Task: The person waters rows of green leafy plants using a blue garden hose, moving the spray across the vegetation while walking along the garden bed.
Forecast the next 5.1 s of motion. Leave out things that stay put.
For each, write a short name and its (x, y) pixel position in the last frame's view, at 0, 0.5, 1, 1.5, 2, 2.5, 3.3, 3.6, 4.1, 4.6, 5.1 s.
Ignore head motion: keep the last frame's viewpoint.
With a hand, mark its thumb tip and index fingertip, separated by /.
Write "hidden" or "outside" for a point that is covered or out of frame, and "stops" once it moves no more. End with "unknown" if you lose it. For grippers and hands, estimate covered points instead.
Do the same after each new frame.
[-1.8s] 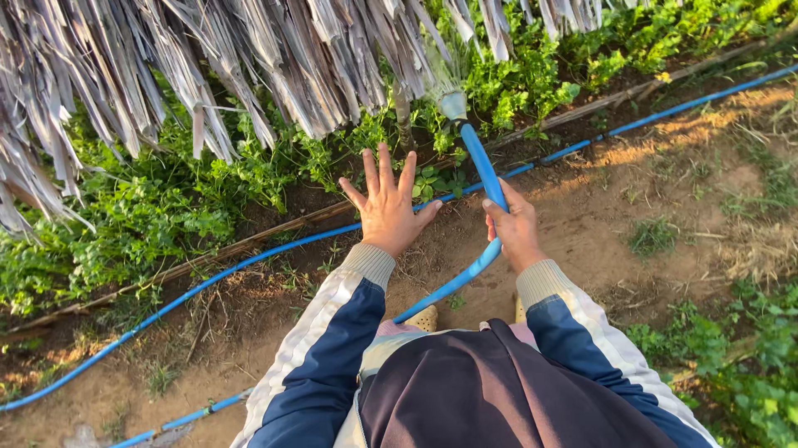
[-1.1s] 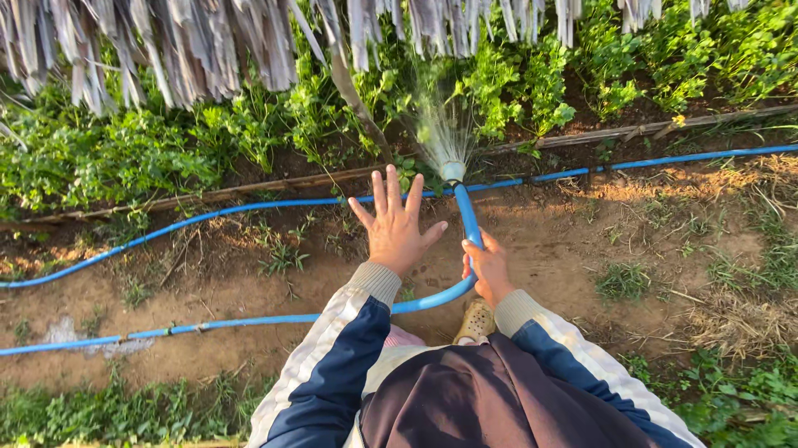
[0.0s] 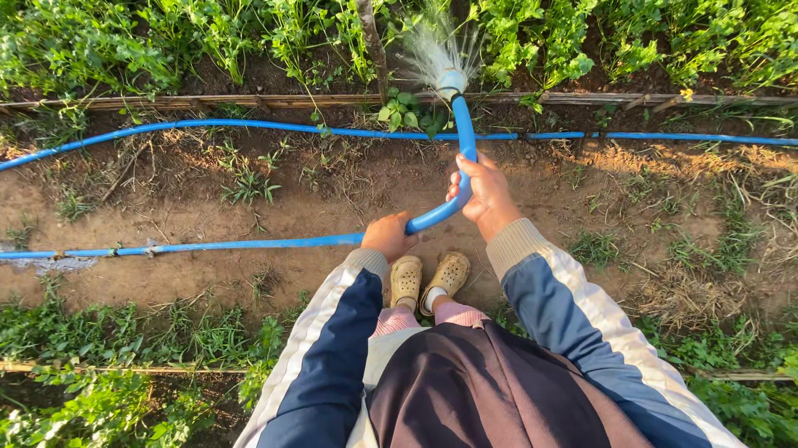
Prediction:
blue garden hose with spray nozzle: (466, 152) (514, 152) (558, 138) (537, 144) (525, 174) (525, 179) (529, 169) (539, 163) (544, 162) (542, 165) (527, 185)
left hand: (419, 238)/(407, 229) (482, 257)/(461, 255) (576, 259)/(555, 280) (538, 238)/(519, 229) (468, 204)/(462, 156) (453, 198)/(443, 145) (455, 201)/(443, 149) (455, 201)/(445, 149) (457, 201)/(449, 149) stops
right hand: (458, 156)/(462, 157) (506, 158)/(508, 159) (549, 144)/(549, 141) (535, 155)/(530, 125) (512, 193)/(518, 158) (512, 202)/(525, 163) (515, 194)/(530, 154) (523, 185)/(541, 145) (527, 184)/(547, 144) (525, 185)/(545, 146) (512, 198)/(520, 172)

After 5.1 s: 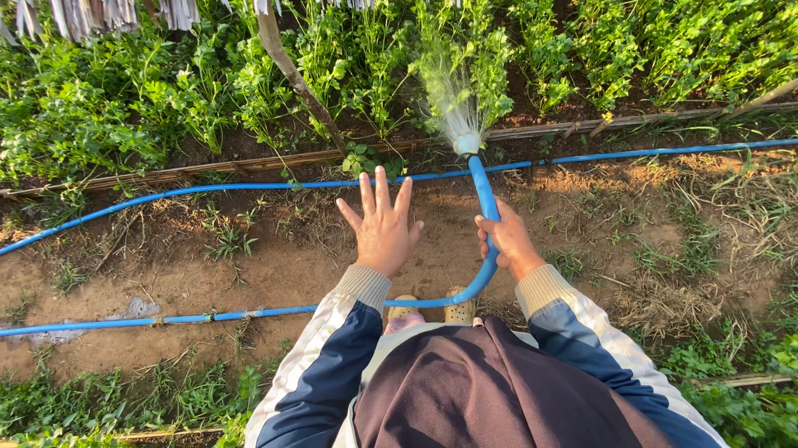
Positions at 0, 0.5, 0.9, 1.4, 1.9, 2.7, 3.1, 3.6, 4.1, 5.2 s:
blue garden hose with spray nozzle: (489, 205) (488, 213) (495, 206) (498, 195) (500, 190) (500, 192) (502, 191) (508, 189) (515, 187) (509, 208)
right hand: (476, 220)/(482, 195) (475, 226)/(481, 203) (483, 224)/(495, 194) (485, 217)/(501, 183) (487, 212)/(502, 175) (487, 214)/(502, 181) (488, 213)/(505, 178) (494, 210)/(515, 176) (499, 206)/(522, 174) (495, 221)/(508, 195)

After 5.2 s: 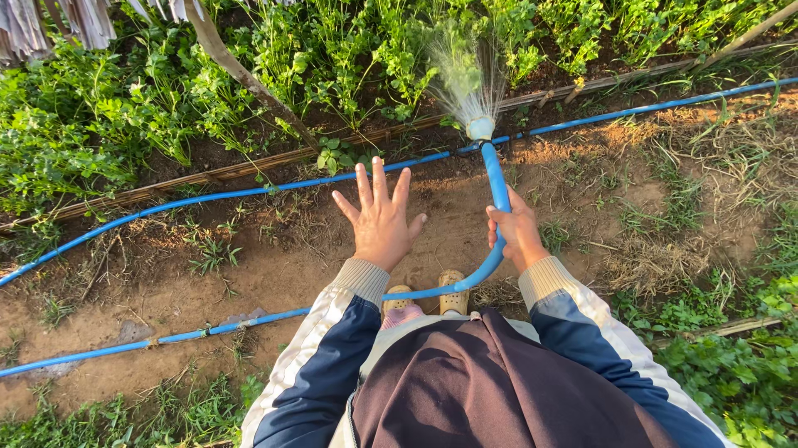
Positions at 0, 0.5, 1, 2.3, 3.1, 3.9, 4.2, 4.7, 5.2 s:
blue garden hose with spray nozzle: (500, 194) (499, 203) (496, 196) (481, 215) (483, 197) (490, 178) (488, 177) (478, 213) (476, 234)
left hand: (423, 222)/(405, 171) (421, 223)/(406, 172) (420, 223)/(406, 172) (418, 221)/(399, 173) (418, 222)/(396, 174) (416, 221)/(396, 170) (414, 221)/(396, 170) (414, 227)/(400, 174) (412, 235)/(401, 181)
right hand: (487, 209)/(498, 181) (487, 217)/(498, 194) (485, 213)/(499, 182) (471, 228)/(477, 201) (474, 215)/(483, 183) (478, 195)/(493, 158) (475, 193)/(489, 157) (465, 227)/(476, 196) (462, 250)/(475, 218)

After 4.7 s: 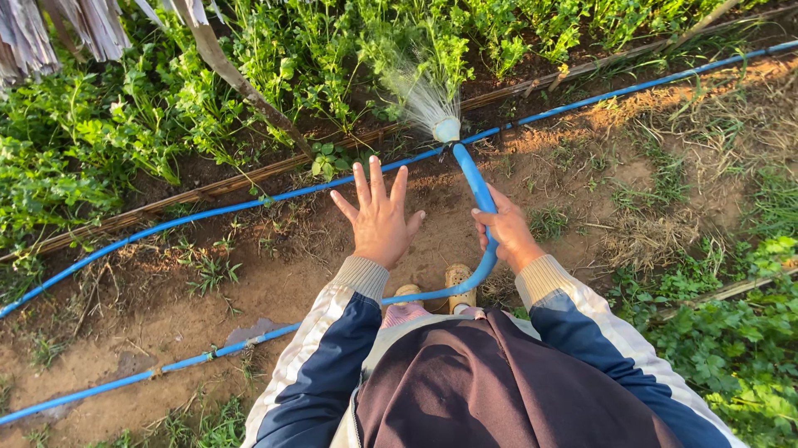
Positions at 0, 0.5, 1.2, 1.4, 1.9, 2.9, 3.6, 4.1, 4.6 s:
blue garden hose with spray nozzle: (484, 198) (484, 219) (492, 221) (497, 210) (489, 197) (496, 131) (509, 100) (486, 114) (413, 136)
left hand: (422, 218)/(403, 167) (422, 226)/(405, 174) (422, 226)/(408, 174) (432, 223)/(419, 172) (441, 211)/(427, 160) (457, 128)/(444, 72) (464, 88)/(447, 35) (425, 107)/(402, 58) (358, 149)/(324, 106)
right hand: (472, 213)/(479, 181) (472, 236)/(480, 204) (480, 235)/(491, 209) (485, 225)/(498, 202) (478, 211)/(486, 191) (486, 143)/(488, 122) (502, 113)/(501, 102) (484, 130)/(478, 112) (410, 153)/(405, 127)

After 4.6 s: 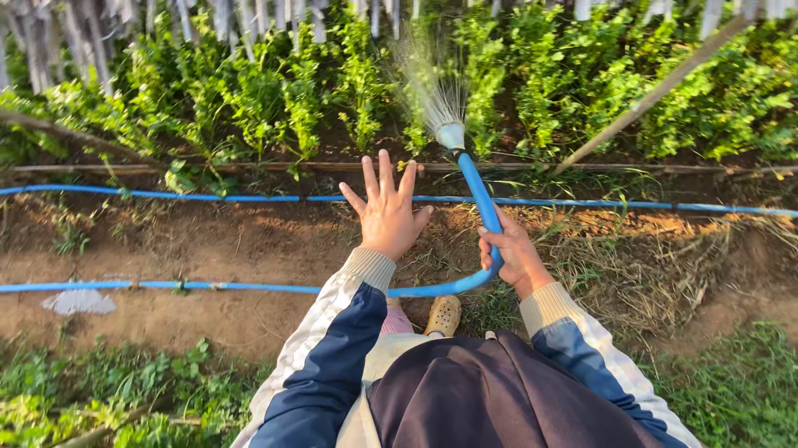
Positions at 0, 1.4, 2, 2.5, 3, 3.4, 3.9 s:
blue garden hose with spray nozzle: (489, 214) (444, 204) (422, 215) (397, 224) (383, 254) (384, 246) (388, 240)
left hand: (428, 214)/(411, 163) (349, 252)/(317, 204) (330, 256)/(299, 208) (304, 258)/(275, 212) (312, 274)/(284, 232) (319, 277)/(291, 236) (322, 280)/(295, 239)
right hand: (479, 232)/(483, 201) (432, 227)/(445, 187) (409, 236)/(426, 199) (385, 240)/(398, 209) (375, 270)/(379, 243) (375, 264)/(384, 233) (377, 258)/(387, 225)

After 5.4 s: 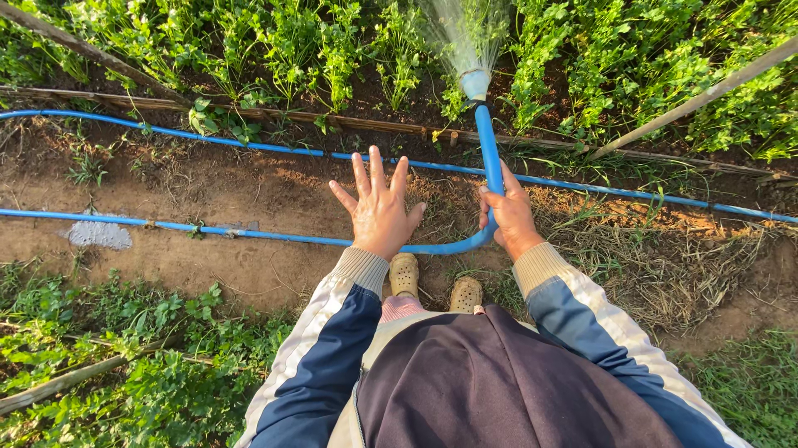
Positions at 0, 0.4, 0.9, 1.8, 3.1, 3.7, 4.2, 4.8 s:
blue garden hose with spray nozzle: (494, 173) (500, 170) (503, 171) (489, 183) (470, 198) (490, 183) (488, 186) (515, 178)
left hand: (424, 210)/(403, 157) (418, 209)/(399, 156) (412, 211)/(394, 156) (405, 210)/(391, 157) (407, 213)/(393, 161) (414, 203)/(399, 147) stops
right hand: (481, 191)/(497, 157) (484, 186)/(506, 151) (487, 185)/(508, 152) (474, 194)/(483, 170) (459, 208)/(467, 188) (475, 196)/(487, 169) (473, 202)/(491, 170) (494, 193)/(524, 161)

